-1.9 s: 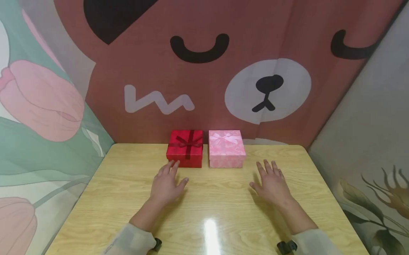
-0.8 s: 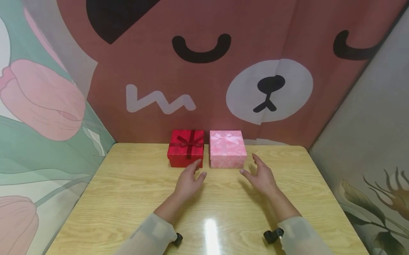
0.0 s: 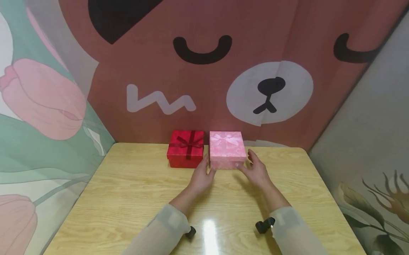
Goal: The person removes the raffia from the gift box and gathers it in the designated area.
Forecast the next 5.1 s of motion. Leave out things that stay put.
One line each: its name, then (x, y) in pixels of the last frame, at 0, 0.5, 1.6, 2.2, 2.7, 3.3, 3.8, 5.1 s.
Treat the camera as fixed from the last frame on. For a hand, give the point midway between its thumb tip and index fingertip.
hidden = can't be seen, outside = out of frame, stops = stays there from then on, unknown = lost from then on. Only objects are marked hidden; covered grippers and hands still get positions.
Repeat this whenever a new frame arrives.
pink gift box lid with bow: (228, 145) (227, 145) (228, 147) (227, 152) (227, 155) (225, 160) (224, 166) (218, 178)
pink gift box base: (228, 164) (227, 165) (227, 167) (227, 172) (225, 176) (224, 182) (223, 189) (216, 203)
left hand: (213, 160) (213, 154) (213, 156) (212, 161) (211, 165) (209, 170) (208, 176) (202, 191)
right hand: (245, 157) (242, 154) (242, 155) (241, 161) (241, 165) (240, 171) (240, 177) (236, 192)

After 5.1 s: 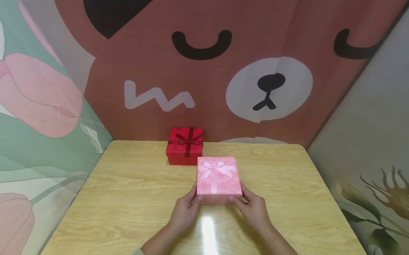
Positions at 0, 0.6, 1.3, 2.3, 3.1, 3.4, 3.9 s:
pink gift box lid with bow: (218, 176) (212, 175) (211, 172) (218, 166) (232, 166) (237, 166) (236, 169)
left hand: (201, 188) (195, 187) (193, 185) (199, 177) (211, 176) (216, 176) (215, 177)
right hand: (236, 189) (229, 189) (229, 185) (238, 180) (252, 181) (257, 182) (258, 181)

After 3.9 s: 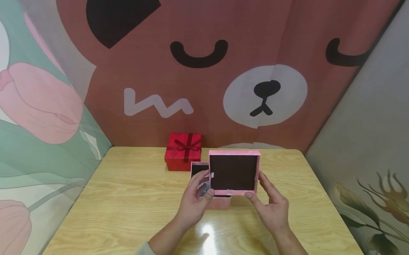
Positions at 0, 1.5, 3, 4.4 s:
pink gift box lid with bow: (234, 173) (199, 174) (164, 175) (145, 175)
left hand: (213, 181) (183, 184) (148, 184) (130, 184)
right hand: (255, 185) (217, 185) (181, 183) (161, 182)

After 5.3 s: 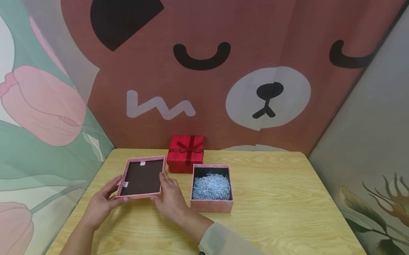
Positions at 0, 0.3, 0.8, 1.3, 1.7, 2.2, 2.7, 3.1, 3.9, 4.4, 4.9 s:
light blue raffia bunch: (212, 187) (212, 187) (212, 187) (212, 187) (212, 187) (212, 187) (212, 187) (212, 187) (212, 187) (212, 187) (197, 187)
left hand: (127, 185) (128, 187) (131, 186) (133, 187) (134, 188) (135, 182) (161, 180) (185, 182) (200, 185) stops
right hand: (157, 185) (157, 186) (159, 186) (162, 188) (163, 190) (165, 198) (201, 182) (214, 178) (210, 181) (207, 184) (205, 187)

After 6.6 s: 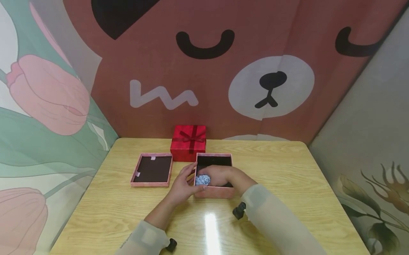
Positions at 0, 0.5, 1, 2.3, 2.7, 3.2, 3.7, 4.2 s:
light blue raffia bunch: (203, 180) (208, 178) (212, 174) (247, 168) (255, 170) (263, 171) (268, 173) (268, 175)
right hand: (202, 185) (205, 180) (209, 173) (246, 160) (255, 161) (265, 162) (271, 165) (271, 168)

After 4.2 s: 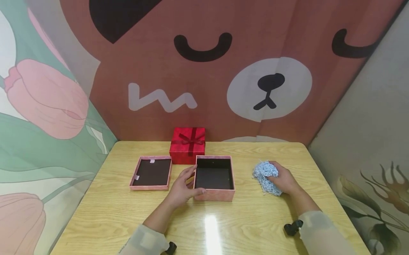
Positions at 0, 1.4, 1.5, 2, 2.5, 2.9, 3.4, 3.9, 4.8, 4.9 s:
pink gift box base: (214, 178) (214, 178) (214, 178) (214, 178) (214, 178) (214, 178) (217, 178) (223, 175) (227, 166) (227, 165)
left hand: (202, 177) (202, 177) (202, 177) (202, 177) (202, 177) (202, 177) (205, 177) (211, 175) (217, 164) (217, 163)
right hand: (271, 170) (263, 162) (261, 161) (248, 166) (236, 173) (232, 178) (234, 180) (239, 177) (242, 166) (242, 164)

